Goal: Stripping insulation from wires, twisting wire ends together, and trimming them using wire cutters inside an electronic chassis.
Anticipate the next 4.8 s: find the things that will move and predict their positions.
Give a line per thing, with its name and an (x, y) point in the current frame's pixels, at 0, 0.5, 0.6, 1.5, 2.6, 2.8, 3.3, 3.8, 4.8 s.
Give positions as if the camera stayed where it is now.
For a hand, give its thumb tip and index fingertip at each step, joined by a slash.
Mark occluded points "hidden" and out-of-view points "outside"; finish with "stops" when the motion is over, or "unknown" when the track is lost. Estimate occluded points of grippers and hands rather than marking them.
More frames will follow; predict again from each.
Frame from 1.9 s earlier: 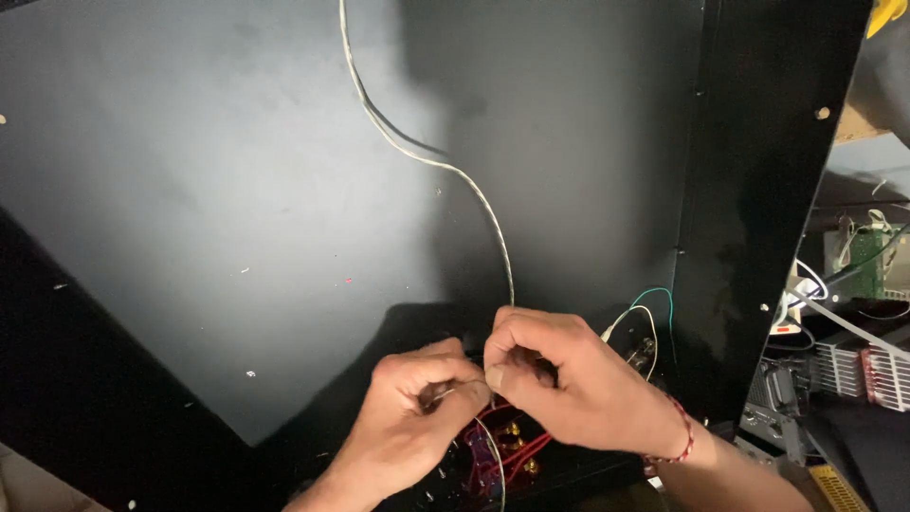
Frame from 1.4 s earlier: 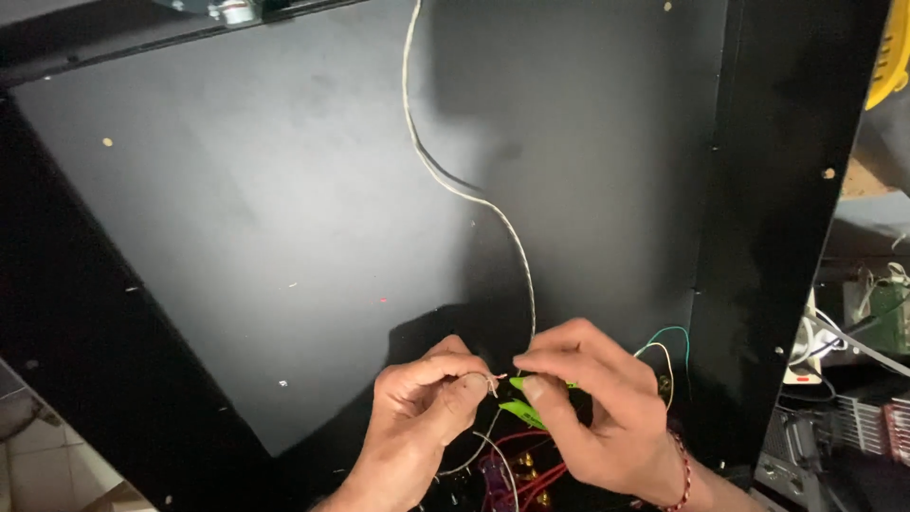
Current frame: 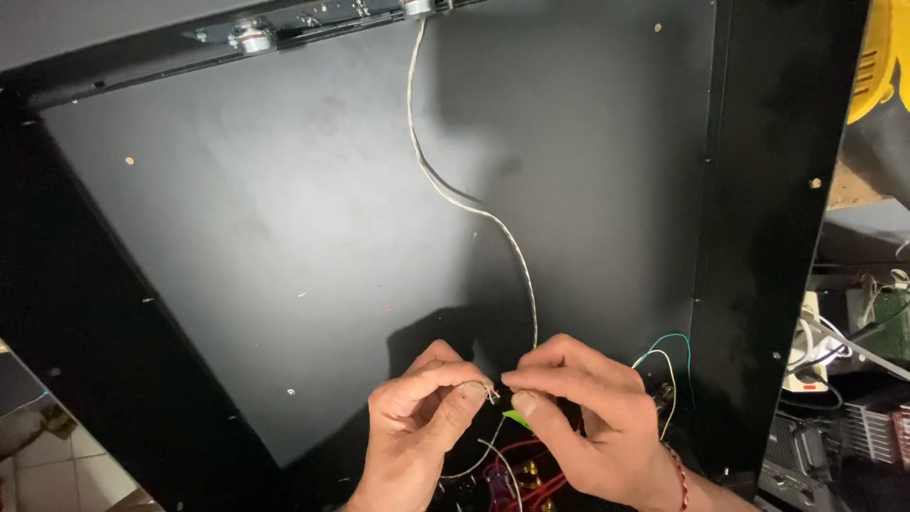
left hand: (482, 386)/(493, 393) (494, 395)/(503, 397) (494, 396)/(501, 406) (484, 395)/(498, 394) (486, 392)/(496, 390) (487, 395)/(498, 396) (495, 414)/(501, 429) (483, 397)/(492, 399) (499, 408)/(500, 383)
right hand: (519, 392)/(505, 379) (513, 392)/(518, 392) (518, 390)/(529, 404) (514, 383)/(506, 396) (503, 398)/(497, 391) (504, 396)/(501, 396) (523, 401)/(518, 407) (519, 399)/(510, 382) (508, 397)/(501, 408)

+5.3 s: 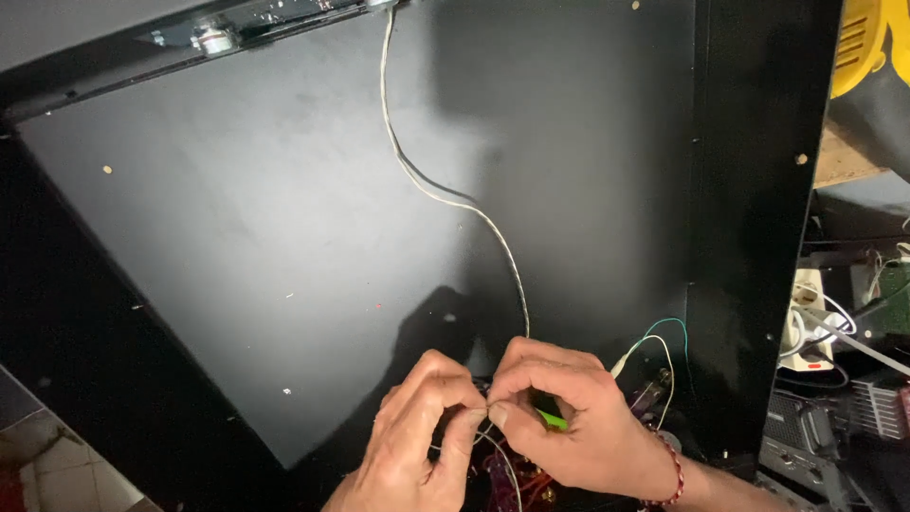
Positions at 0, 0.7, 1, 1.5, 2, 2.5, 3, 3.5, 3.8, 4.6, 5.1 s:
thin white cable: (518, 276) (515, 275) (512, 272) (513, 269) (513, 271) (512, 269) (512, 266) (510, 261) (506, 260) (494, 259) (549, 390)
left hand: (474, 403)/(476, 408) (458, 391)/(466, 416) (462, 391)/(469, 414) (443, 379)/(476, 359) (474, 385)/(488, 380) (481, 389)/(492, 408) (487, 391)/(493, 415) (483, 410)/(474, 445) (483, 407)/(480, 446) (460, 377)/(463, 402) (510, 296)/(490, 324)
right hand: (495, 399)/(496, 409) (493, 403)/(495, 417) (494, 402)/(497, 410) (501, 385)/(504, 399) (478, 404)/(463, 360) (495, 387)/(490, 386) (506, 386)/(508, 385) (509, 406)/(509, 408) (500, 400)/(499, 405) (494, 389)/(486, 393) (581, 305)/(592, 312)

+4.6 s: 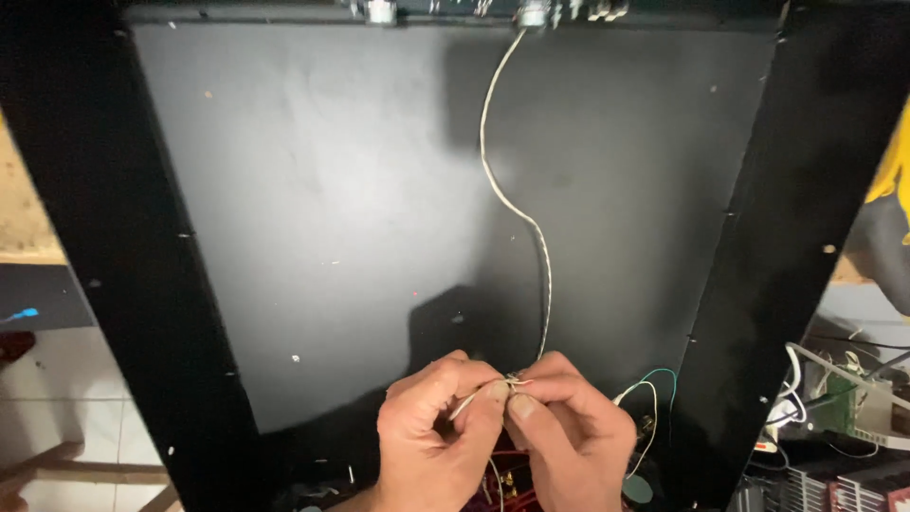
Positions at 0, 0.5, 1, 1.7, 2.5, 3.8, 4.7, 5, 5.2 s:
thin white cable: (549, 277) (606, 402) (769, 368) (636, 342) (659, 270) (665, 292) (650, 316) (636, 313) (623, 280)
left hand: (498, 380)/(498, 403) (581, 310)/(568, 330) (724, 219)/(693, 266) (566, 167)/(554, 206) (573, 171)/(573, 207) (587, 189)/(579, 209) (580, 180)/(568, 225) (542, 198)/(527, 236) (564, 178)/(547, 223)
right hand: (518, 399)/(513, 401) (652, 331)/(662, 338) (812, 219)/(790, 216) (606, 203)/(610, 185) (704, 201)/(689, 171) (673, 205)/(656, 193) (645, 183)/(655, 186) (654, 176)/(649, 194) (666, 154)/(668, 132)

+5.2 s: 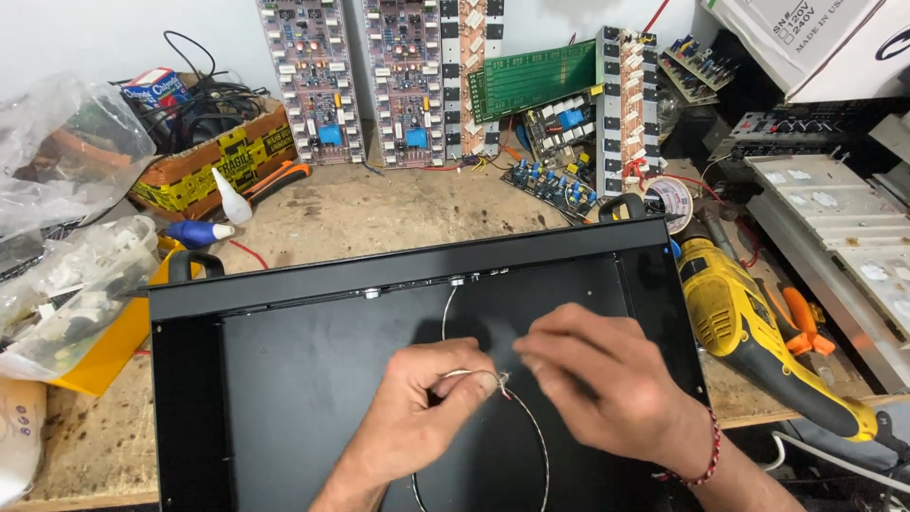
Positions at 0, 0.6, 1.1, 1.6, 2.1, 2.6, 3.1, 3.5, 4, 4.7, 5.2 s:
thin white cable: (542, 438) (543, 437) (546, 447) (545, 446) (513, 400) (547, 488) (539, 438) (541, 438) (548, 436) stops
left hand: (489, 374)/(484, 405) (488, 364)/(491, 388) (484, 370)/(491, 388) (480, 368)/(490, 384) (479, 370)/(488, 386) (481, 375)/(492, 392) (486, 375)/(495, 396) (492, 380)/(502, 400) (472, 360)/(483, 359) (501, 376)/(513, 372) (493, 378)/(499, 370)
right hand: (528, 356)/(523, 346) (507, 372)/(503, 378) (510, 361)/(508, 377) (507, 374)/(515, 390) (520, 380)/(506, 363) (520, 386)/(509, 372) (524, 377)/(509, 373) (521, 376)/(509, 387) (535, 363)/(538, 382) (518, 376)/(519, 389) (516, 383)/(528, 398)

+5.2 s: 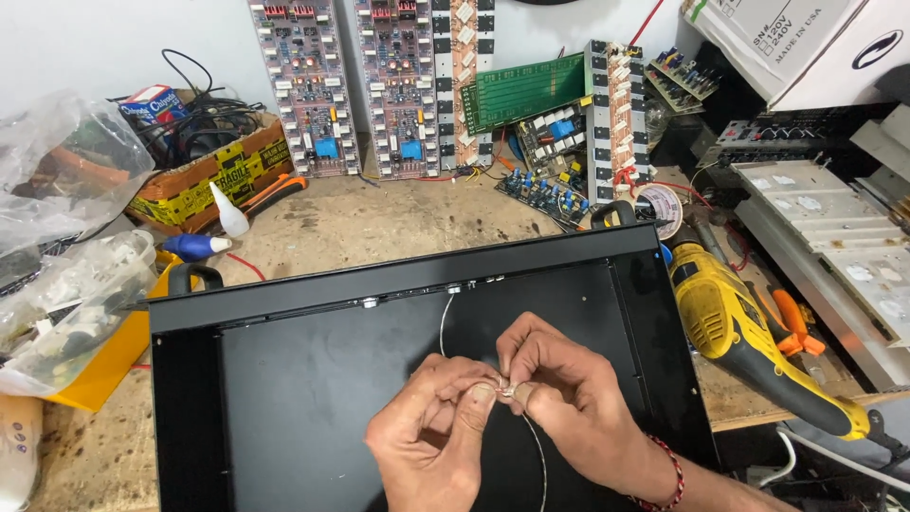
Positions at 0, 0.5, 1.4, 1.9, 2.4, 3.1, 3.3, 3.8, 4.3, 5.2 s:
left hand: (487, 385)/(493, 377) (463, 370)/(460, 361) (503, 378)/(502, 370) (479, 372)/(491, 382) (462, 381)/(495, 399) (473, 373)/(494, 387) (478, 376)/(497, 394) (480, 377)/(494, 383) (477, 381)/(492, 381) (484, 385)/(498, 386)
right hand: (510, 389)/(522, 404) (523, 365)/(512, 353) (519, 366)/(509, 371) (518, 375)/(516, 374) (519, 386)/(515, 396) (525, 391)/(514, 376) (525, 392)/(506, 372) (525, 396)/(513, 378) (517, 402)/(506, 388) (513, 394)/(511, 381)

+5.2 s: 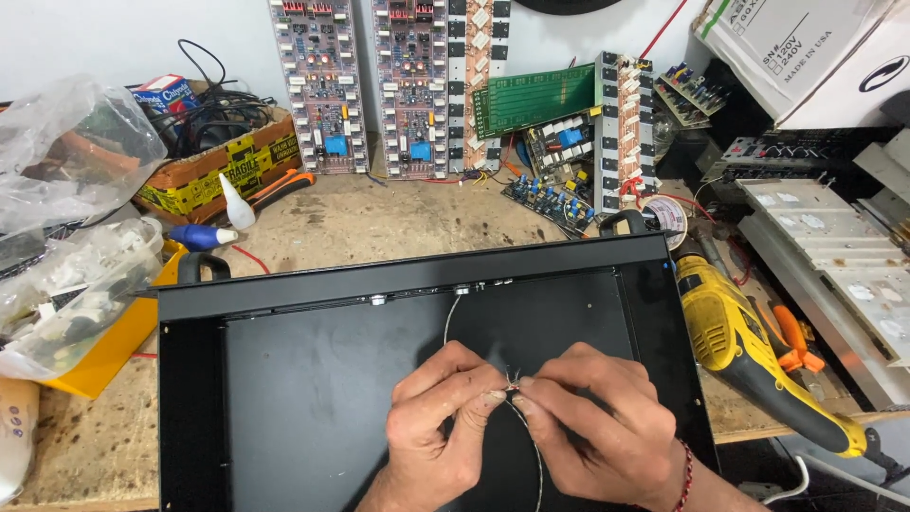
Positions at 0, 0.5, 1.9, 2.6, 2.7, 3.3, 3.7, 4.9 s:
thin white cable: (539, 458) (538, 453) (534, 459) (539, 492) (539, 493) (537, 506) (542, 477) (487, 341)
left hand: (495, 385)/(509, 387) (499, 387)/(512, 391) (525, 401)/(506, 331) (508, 391)/(501, 359) (506, 392)/(498, 363) (487, 388)/(486, 371) (487, 370)/(503, 332) (464, 384)/(470, 393)
right hand: (523, 396)/(523, 383) (523, 388)/(529, 379) (526, 397)/(536, 387) (523, 406)/(534, 415) (524, 405)/(537, 417) (510, 415)/(521, 426) (526, 398)/(539, 409) (563, 383)/(544, 374)

